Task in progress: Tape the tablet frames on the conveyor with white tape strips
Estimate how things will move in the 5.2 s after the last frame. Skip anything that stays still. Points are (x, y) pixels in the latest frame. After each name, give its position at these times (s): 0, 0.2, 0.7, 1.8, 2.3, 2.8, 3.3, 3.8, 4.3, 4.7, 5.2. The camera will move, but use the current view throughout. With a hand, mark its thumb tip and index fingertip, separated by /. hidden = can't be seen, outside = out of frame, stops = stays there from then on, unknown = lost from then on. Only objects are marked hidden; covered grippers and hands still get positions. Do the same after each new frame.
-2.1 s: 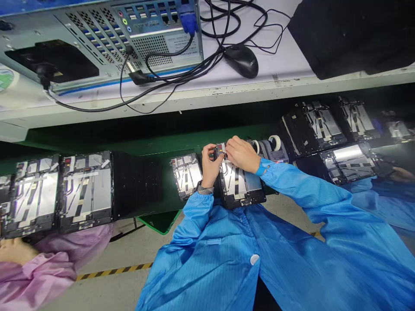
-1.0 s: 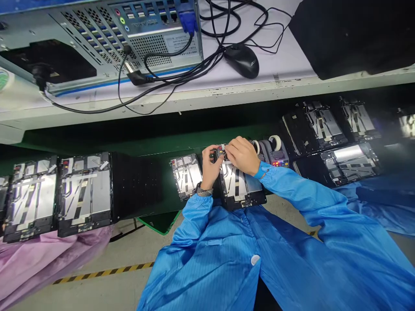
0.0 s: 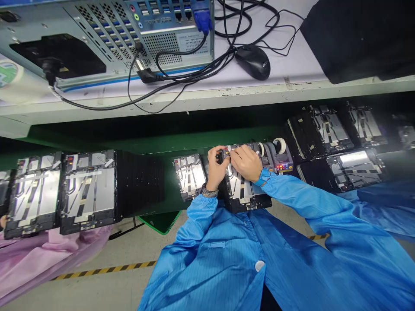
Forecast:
tablet frame with silver plate: (248, 182) (248, 182) (248, 182) (248, 182) (248, 182) (248, 182) (247, 177) (190, 178) stops
white tape strip: hidden hidden hidden hidden hidden hidden hidden hidden (263, 180) (265, 179) (241, 168)
left hand: (228, 157)/(225, 148) (228, 157)/(225, 148) (227, 157)/(225, 148) (228, 156)/(224, 148) (228, 155)/(224, 148) (227, 155)/(223, 147) (232, 187)/(221, 170) (177, 183)/(173, 176) (180, 183)/(175, 178) (175, 181)/(172, 178) (218, 167)/(215, 161)
right hand: (233, 157)/(230, 156) (232, 157)/(229, 158) (232, 157)/(230, 158) (233, 160)/(230, 157) (237, 163)/(230, 159) (263, 153)/(256, 146) (262, 187)/(265, 169) (253, 181)/(248, 172) (274, 182)/(274, 183) (264, 177)/(265, 181) (247, 168)/(248, 172)

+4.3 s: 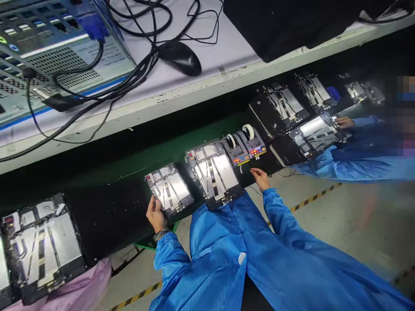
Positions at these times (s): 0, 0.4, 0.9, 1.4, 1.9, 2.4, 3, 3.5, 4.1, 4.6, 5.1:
white tape strip: (241, 169) (243, 168) (209, 168) (199, 166) (198, 165) (198, 165) (201, 165) (206, 163) (206, 164) hidden hidden
left hand: (159, 200)/(153, 196) (152, 201)/(149, 199) (187, 174)/(184, 168) (190, 170)/(188, 165) (193, 169)/(189, 164) (194, 169)/(189, 164) (195, 169)/(188, 164) (225, 191)/(221, 174) (223, 187)/(220, 172) (213, 186)/(204, 169) (213, 186)/(205, 169)
right hand: (250, 168)/(251, 169) (241, 167)/(244, 170) (214, 168)/(216, 170) (203, 166)/(205, 170) (203, 165)/(205, 169) (204, 165)/(206, 169) (207, 165)/(209, 166) (214, 161)/(217, 163) (214, 160)/(217, 161) (261, 155)/(263, 159) (262, 158)/(264, 160)

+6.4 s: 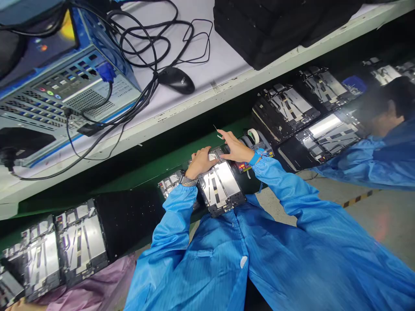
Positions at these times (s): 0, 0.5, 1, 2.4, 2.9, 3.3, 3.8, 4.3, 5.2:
white tape strip: (220, 136) (206, 143) (205, 137) (216, 138) (216, 141) (219, 140) (220, 141) (224, 139) (223, 143)
right hand: (222, 157)/(217, 130) (222, 159)/(211, 145) (222, 159)/(207, 142) (223, 156)/(220, 142) (224, 155)/(220, 144) (227, 155)/(222, 144) (226, 156)/(222, 146) (228, 153)/(226, 143) (226, 156)/(224, 147)

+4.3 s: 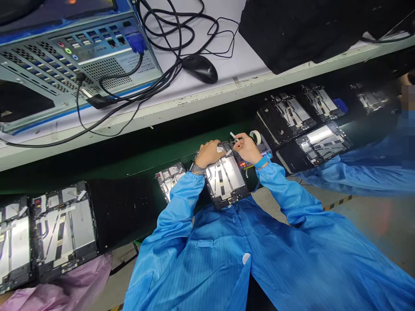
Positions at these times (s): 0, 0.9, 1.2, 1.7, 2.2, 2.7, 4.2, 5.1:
white tape strip: (232, 135) (230, 138) (235, 134) (230, 136) (228, 134) (227, 133) (199, 141) (190, 149)
left hand: (226, 152)/(221, 143) (226, 152)/(222, 144) (226, 152)/(221, 144) (226, 151)/(222, 144) (226, 152)/(222, 144) (226, 151)/(222, 144) (201, 163)/(195, 154) (202, 164)/(197, 157)
right hand: (235, 149)/(234, 139) (232, 151)/(231, 142) (235, 149)/(237, 139) (231, 150)/(232, 141) (231, 151)/(229, 139) (231, 151)/(228, 137) (209, 160)/(201, 144) (205, 158)/(194, 151)

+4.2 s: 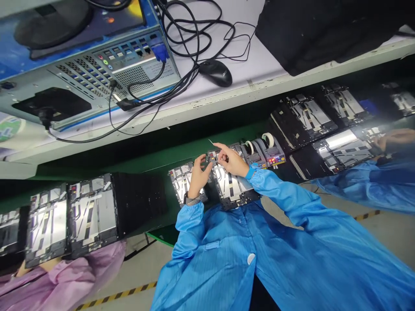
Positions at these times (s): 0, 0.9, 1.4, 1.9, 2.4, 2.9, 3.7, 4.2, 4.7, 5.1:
white tape strip: (211, 142) (202, 149) (209, 148) (212, 159) (213, 161) (213, 160) (218, 160) (215, 158) hidden hidden
left hand: (212, 163)/(207, 154) (213, 164)/(208, 157) (213, 163)/(208, 153) (213, 162)/(207, 150) (213, 162)/(212, 155) (213, 163)/(215, 158) (212, 163)/(212, 154) stops
right hand: (220, 161)/(212, 145) (216, 158)/(205, 151) (219, 161)/(213, 152) (224, 168)/(215, 162) (226, 165)/(216, 163) (226, 164)/(216, 162) (224, 163)/(219, 160) (219, 158)/(218, 160) (219, 162)/(216, 163) (219, 162)/(217, 163)

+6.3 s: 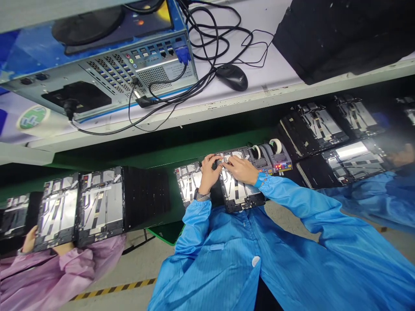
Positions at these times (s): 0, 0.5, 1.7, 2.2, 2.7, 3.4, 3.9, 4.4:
tablet frame with silver plate: (241, 180) (241, 180) (189, 184) stops
white tape strip: hidden hidden (261, 181) (266, 180) (226, 168) stops
left hand: (221, 165)/(222, 159) (220, 165)/(213, 155) (179, 188)/(175, 183) (180, 183)/(179, 179) (217, 169)/(215, 165) (219, 169)/(216, 166) stops
right hand: (229, 168)/(223, 166) (256, 169)/(256, 158) (274, 183)/(273, 185) (266, 179)/(267, 183) (230, 169)/(232, 173) (229, 167)/(229, 171) stops

